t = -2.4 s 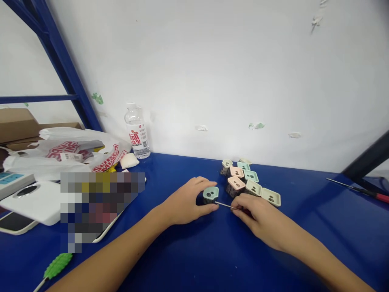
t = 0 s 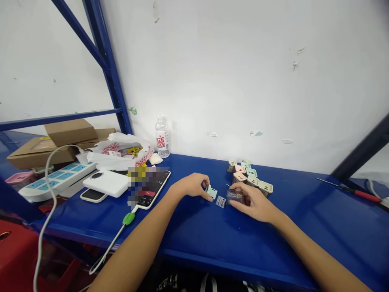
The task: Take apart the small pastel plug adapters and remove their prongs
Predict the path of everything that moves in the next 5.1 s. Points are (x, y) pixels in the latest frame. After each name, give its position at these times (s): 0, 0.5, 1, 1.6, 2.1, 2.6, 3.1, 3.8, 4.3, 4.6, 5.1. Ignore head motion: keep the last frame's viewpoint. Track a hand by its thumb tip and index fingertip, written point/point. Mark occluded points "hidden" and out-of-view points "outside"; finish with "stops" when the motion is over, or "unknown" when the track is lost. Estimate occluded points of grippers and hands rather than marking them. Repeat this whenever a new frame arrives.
mint green plastic cap: (211, 192) hidden hidden hidden hidden (210, 188) (218, 181) (213, 183) (217, 185) (216, 184) (203, 177)
dark translucent plastic shell: (235, 197) (243, 195) (240, 194) (237, 198) (233, 194) (231, 191) (227, 186) (222, 183) stops
small thin screwdriver: (231, 187) (235, 190) (240, 191) (238, 191) (237, 191) (236, 190) (236, 189) (237, 190) (235, 188) stops
clear plastic insert: (221, 201) (221, 201) (220, 198) (221, 190) (212, 199) (211, 201) (211, 201) hidden hidden hidden (205, 187)
left hand: (214, 203)/(209, 189) (221, 212)/(226, 199) (219, 201)/(223, 201) (219, 191)/(225, 189) (210, 203)/(218, 206) (208, 193)/(214, 187) (219, 182)/(217, 179) (219, 184)/(213, 182) (219, 176)/(213, 185) (219, 177)/(216, 181) (205, 175)/(201, 176)
right hand: (232, 202)/(230, 191) (234, 199)/(238, 194) (237, 200)/(239, 192) (242, 192)/(240, 189) (235, 203)/(241, 208) (233, 203)/(228, 197) (236, 192)/(231, 182) (240, 190)/(238, 190) (233, 193)/(232, 195) (229, 196)/(229, 199) (233, 194)/(230, 195)

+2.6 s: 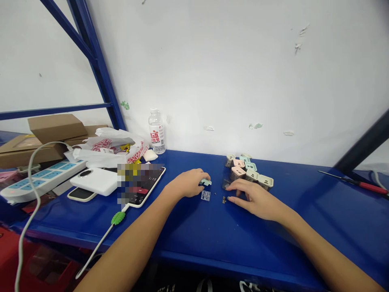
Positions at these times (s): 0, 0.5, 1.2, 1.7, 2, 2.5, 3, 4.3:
mint green plastic cap: (206, 182) (213, 175) (209, 177) (212, 179) (211, 178) (197, 172) (215, 174) (208, 177)
dark translucent plastic shell: (227, 185) (223, 180) (218, 177) stops
clear plastic insert: (206, 195) (206, 195) hidden hidden hidden (200, 182) (220, 186) hidden
left hand: (203, 188)/(209, 182) (214, 176)/(212, 173) (214, 178)/(208, 177) (214, 169)/(208, 179) (214, 170)/(212, 175) (199, 169)/(196, 170) (219, 168)/(217, 172) (212, 171)/(208, 174)
right hand: (230, 197)/(224, 191) (233, 185)/(227, 176) (237, 184)/(235, 184) (229, 187)/(229, 189) (225, 191)/(225, 193) (229, 188)/(227, 190) (219, 192)/(218, 186) (222, 202)/(224, 198)

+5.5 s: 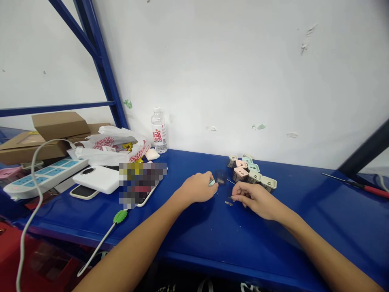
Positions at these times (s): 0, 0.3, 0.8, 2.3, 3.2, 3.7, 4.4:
mint green plastic cap: (213, 185) (217, 189) (217, 186) (212, 166) (217, 168) stops
left hand: (218, 184)/(212, 184) (222, 182)/(217, 186) (217, 181)/(215, 185) (216, 162)/(215, 164) (222, 170)/(221, 157) (221, 170)/(221, 159) (221, 172)/(223, 159)
right hand: (232, 196)/(235, 200) (233, 192)/(229, 194) (236, 189)/(231, 191) (220, 171)/(223, 175) (223, 171)/(230, 178) (221, 176)/(232, 181) (220, 176)/(230, 182)

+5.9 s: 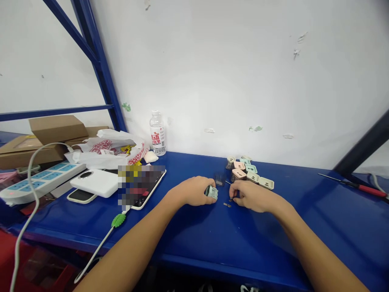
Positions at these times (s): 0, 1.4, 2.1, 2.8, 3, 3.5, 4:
mint green plastic cap: (212, 192) (206, 191) (201, 190) (205, 193) stops
small thin screwdriver: (232, 184) (246, 187) (233, 191) (231, 199) (230, 198) (225, 198) (229, 174)
left hand: (215, 202)/(215, 192) (210, 201)/(208, 192) (205, 201)/(202, 192) (208, 202)/(207, 191) (209, 203)/(209, 189) (208, 204)/(208, 188) (219, 176)/(214, 185)
right hand: (238, 200)/(233, 200) (253, 198)/(255, 195) (234, 205)/(235, 202) (238, 204)/(235, 202) (238, 204)/(236, 206) (234, 203)/(232, 207) (230, 178)/(227, 180)

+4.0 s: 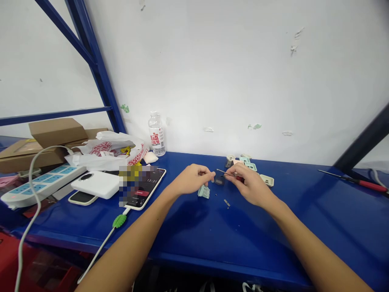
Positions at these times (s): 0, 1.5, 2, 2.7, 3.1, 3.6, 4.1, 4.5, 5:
mint green plastic cap: (204, 191) (204, 191) (204, 192) (213, 179) (215, 179) (215, 180) (205, 183) (208, 188) (209, 192)
small thin screwdriver: (228, 173) (231, 174) (228, 173) (225, 174) (222, 178) (225, 179) (232, 181) (237, 198) (237, 197)
left hand: (218, 174)/(213, 184) (224, 180)/(218, 187) (209, 199)/(206, 179) (218, 189)/(214, 176) (219, 190)/(216, 176) (220, 192)/(219, 175) (207, 192)/(209, 184) (206, 195)/(219, 189) (215, 206)/(215, 198)
right hand: (229, 176)/(226, 179) (220, 180)/(225, 187) (220, 178)/(226, 189) (218, 181)/(224, 189) (216, 183)/(224, 188) (215, 185)/(225, 189) (233, 186)/(238, 193) (236, 198)/(245, 202) (237, 197)/(245, 201)

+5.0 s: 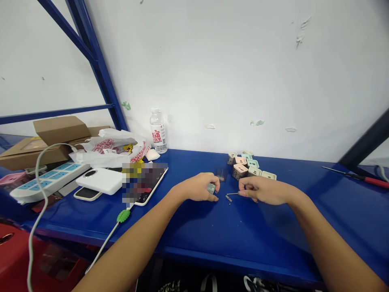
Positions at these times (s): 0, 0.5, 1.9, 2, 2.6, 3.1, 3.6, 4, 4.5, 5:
mint green plastic cap: (211, 188) (206, 184) (211, 183) (211, 182) (213, 186) (209, 178) (206, 188) (203, 188) (196, 188) (199, 186)
small thin screwdriver: (239, 193) (229, 189) (231, 185) (231, 184) (232, 188) (233, 175) (246, 160) hidden hidden hidden
left hand: (217, 201)/(217, 193) (212, 197)/(211, 188) (224, 189)/(219, 188) (223, 189)/(219, 188) (223, 192)/(220, 192) (224, 183)/(221, 184) (211, 202)/(215, 194) (213, 199)/(213, 190) (198, 201)/(206, 187) (197, 199)/(206, 190)
right hand: (239, 193)/(247, 197) (230, 188)/(235, 194) (233, 185)/(239, 192) (233, 184)/(239, 191) (231, 188)/(236, 194) (241, 170)/(242, 166) (239, 162)/(238, 157) (228, 180)/(220, 180) (215, 197)/(213, 199) (215, 198)/(214, 201)

